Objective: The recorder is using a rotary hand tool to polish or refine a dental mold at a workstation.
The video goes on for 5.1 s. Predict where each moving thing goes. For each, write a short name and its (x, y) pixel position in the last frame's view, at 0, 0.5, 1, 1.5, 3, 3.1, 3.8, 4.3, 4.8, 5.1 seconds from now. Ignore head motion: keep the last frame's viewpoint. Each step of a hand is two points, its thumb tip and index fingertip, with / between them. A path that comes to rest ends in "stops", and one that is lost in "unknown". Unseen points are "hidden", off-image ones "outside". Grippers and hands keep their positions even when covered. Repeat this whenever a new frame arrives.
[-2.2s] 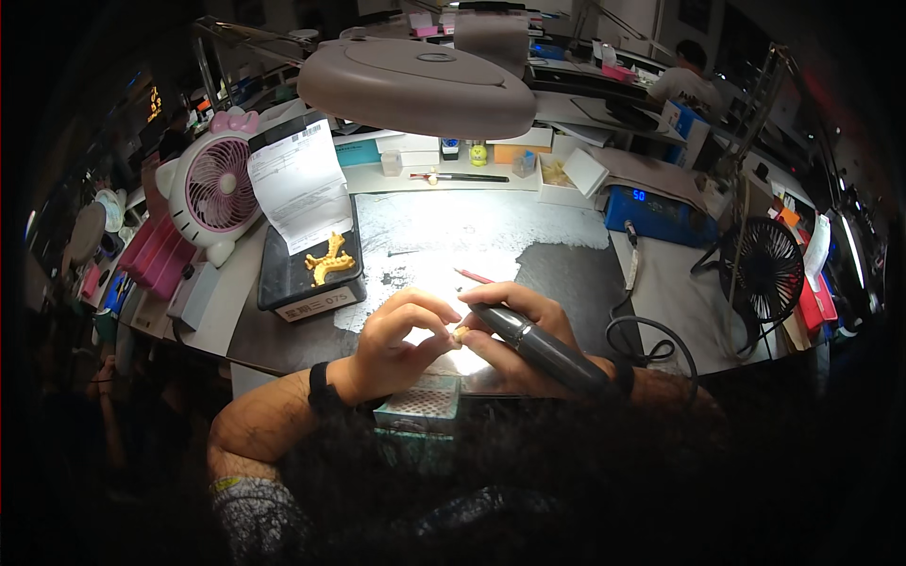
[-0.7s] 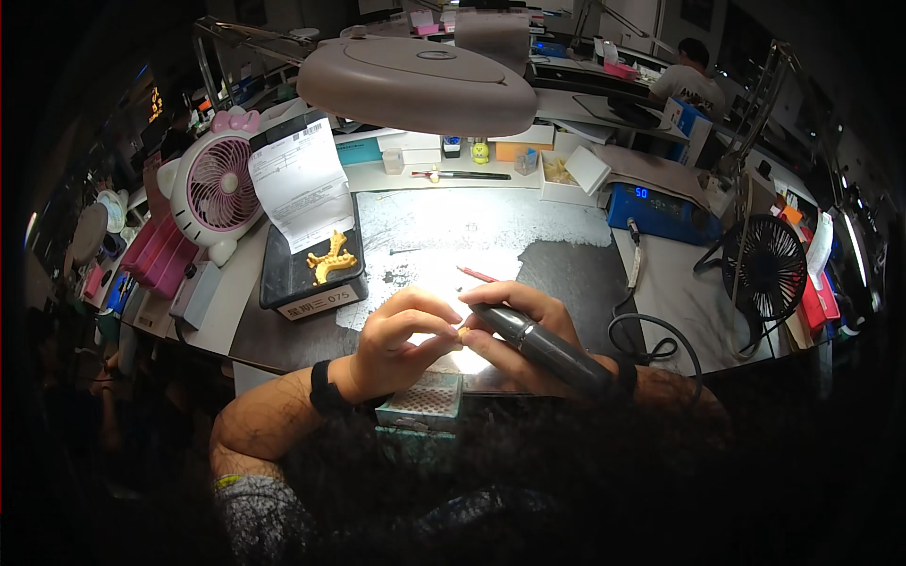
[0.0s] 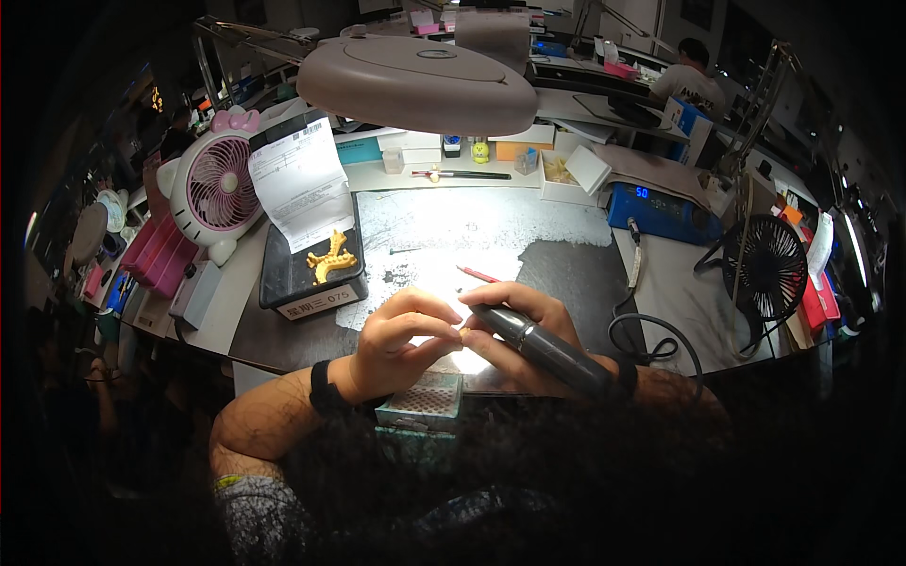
black rotary handpiece: (545, 350) (545, 349) (545, 348) (548, 345) (549, 335) (549, 335) (552, 331) (555, 334) (580, 294) (579, 296)
small yellowish dental mold piece: (463, 335) (463, 336) (458, 335) (460, 333) (460, 329) (460, 329) (457, 318) stops
left hand: (460, 347)/(455, 335) (461, 348)/(455, 335) (458, 344)/(459, 326) (459, 345)/(462, 322) (461, 340)/(463, 320) (461, 339)/(462, 320) (452, 335)/(457, 317) (444, 323)/(447, 305) (446, 325)/(448, 310) (446, 330)/(444, 316)
right hand: (467, 340)/(464, 302) (467, 340)/(463, 302) (467, 340)/(463, 302) (467, 338)/(464, 299) (470, 334)/(466, 296) (470, 333)/(466, 295) (475, 323)/(471, 286) (477, 318)/(476, 281) (515, 282)/(489, 266) (502, 301)/(495, 295)

